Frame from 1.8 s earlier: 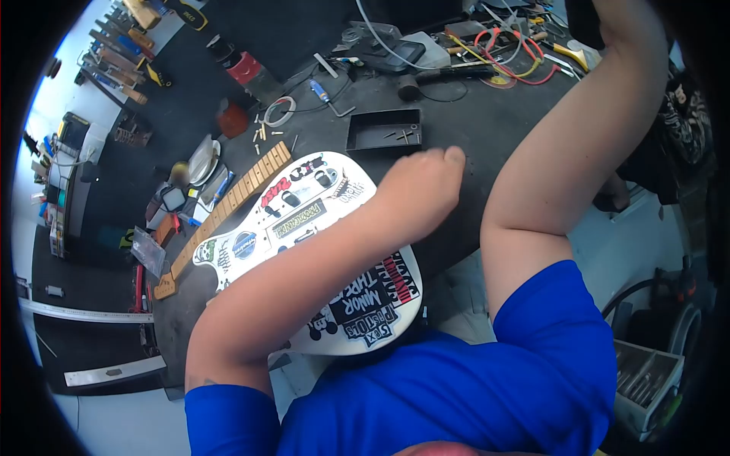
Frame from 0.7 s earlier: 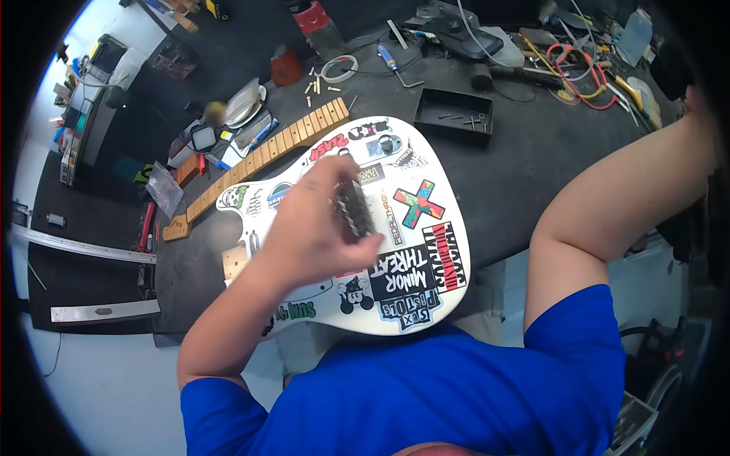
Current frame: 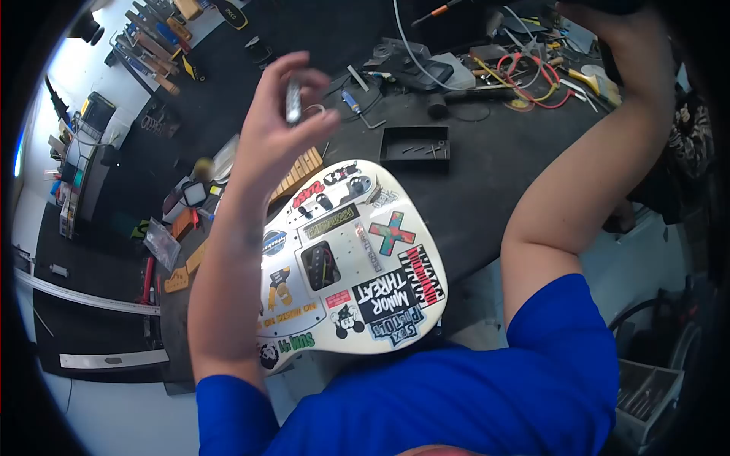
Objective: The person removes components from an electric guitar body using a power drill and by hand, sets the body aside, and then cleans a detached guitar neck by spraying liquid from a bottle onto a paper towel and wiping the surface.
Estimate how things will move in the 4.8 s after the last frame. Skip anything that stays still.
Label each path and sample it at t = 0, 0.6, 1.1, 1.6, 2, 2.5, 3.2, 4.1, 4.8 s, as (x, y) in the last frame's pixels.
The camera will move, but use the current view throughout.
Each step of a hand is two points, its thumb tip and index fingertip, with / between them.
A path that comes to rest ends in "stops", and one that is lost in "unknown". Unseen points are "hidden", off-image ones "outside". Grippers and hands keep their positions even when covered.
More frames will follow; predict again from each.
chrome guitar bridge plate: (293, 103) (357, 109) (392, 115) (392, 110) (394, 109) (399, 115) (402, 116) stops
teal and black cordless drill: (547, 5) hidden hidden (435, 30) (430, 23) (463, 15) (446, 16) stops
left hand: (335, 112)/(313, 61) (372, 99)/(355, 67) (423, 130)/(380, 78) (417, 133)/(390, 73) (402, 116)/(395, 87) (410, 125)/(416, 104) (411, 131)/(424, 114) stops

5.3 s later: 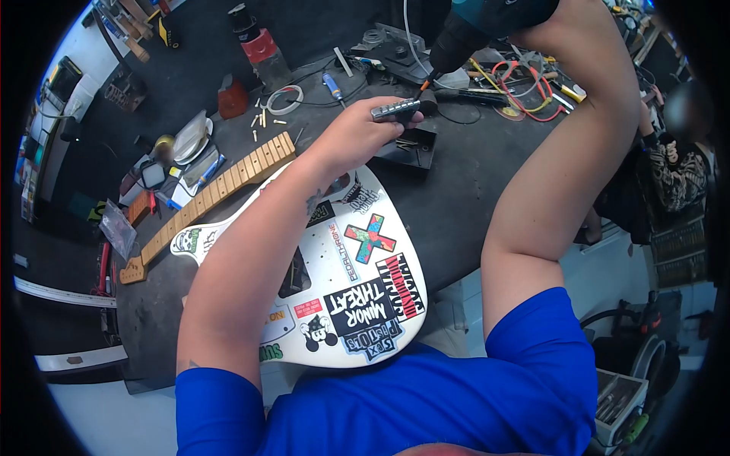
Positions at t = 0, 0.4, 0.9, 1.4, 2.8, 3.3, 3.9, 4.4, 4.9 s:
right hand: (507, 26)/outside (502, 19)/outside (496, 17)/outside (501, 24)/outside (509, 24)/outside (510, 28)/outside (494, 20)/outside stops

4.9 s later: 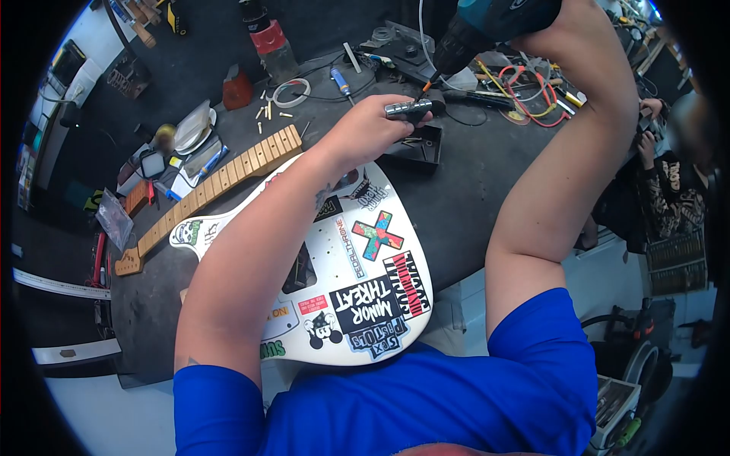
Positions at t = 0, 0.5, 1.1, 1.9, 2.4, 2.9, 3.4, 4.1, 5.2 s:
teal and black cordless drill: (497, 18) (498, 18) (498, 3) (504, 1) outside outside outside outside outside

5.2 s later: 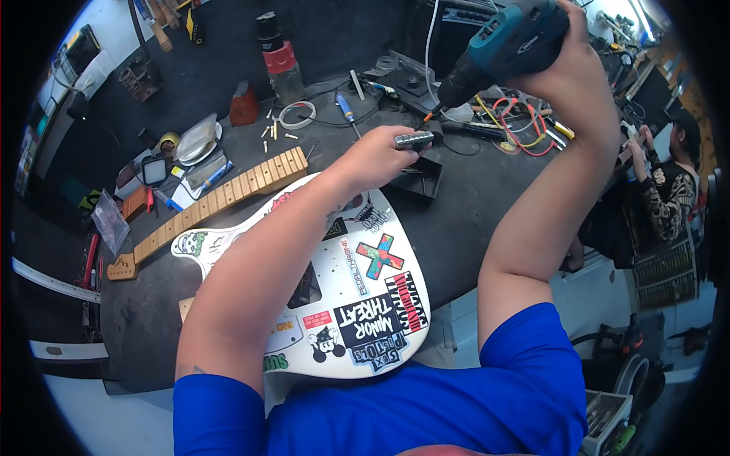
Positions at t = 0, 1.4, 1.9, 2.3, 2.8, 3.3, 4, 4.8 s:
right hand: (510, 66)/(551, 7) (509, 69)/(541, 8) (508, 69)/(541, 8) (512, 71)/(544, 11) (519, 71)/(543, 6) (519, 71)/(543, 5) (513, 70)/(543, 7) (503, 72)/outside

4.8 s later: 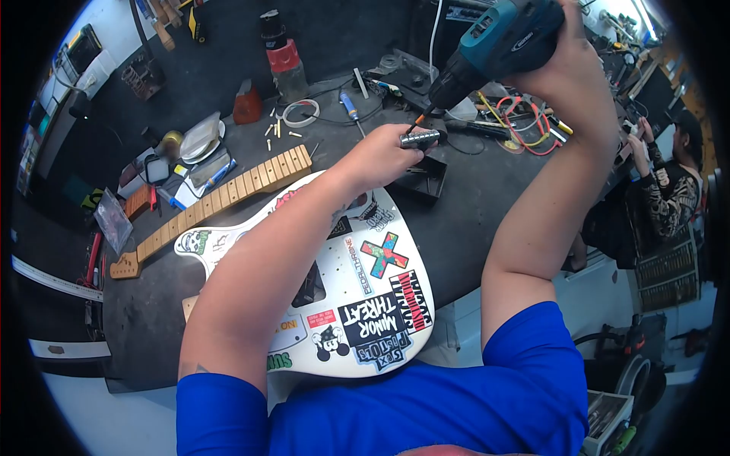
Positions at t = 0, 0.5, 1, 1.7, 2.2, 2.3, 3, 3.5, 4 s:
chrome guitar bridge plate: (420, 139) (419, 138) (420, 141) (419, 140) (419, 140) (420, 140) (420, 142) (426, 151) (435, 132)
teal and black cordless drill: (509, 40) (511, 40) (509, 42) (510, 42) (510, 42) (510, 42) (511, 44) (580, 58) (625, 126)
left hand: (420, 154)/(431, 146) (421, 155)/(430, 148) (422, 155)/(431, 148) (423, 156)/(433, 147) (422, 156)/(432, 148) (422, 155)/(431, 149) (422, 157)/(432, 149) (408, 156)/(428, 143) (436, 149)/(455, 137)
right hand: (508, 71)/outside (515, 71)/(548, 3) (521, 71)/(545, 2) (521, 68)/(546, 5) (520, 69)/(546, 4) (521, 70)/(547, 4) (519, 77)/(548, 6) (581, 73)/(634, 38) (612, 86)/(667, 73)

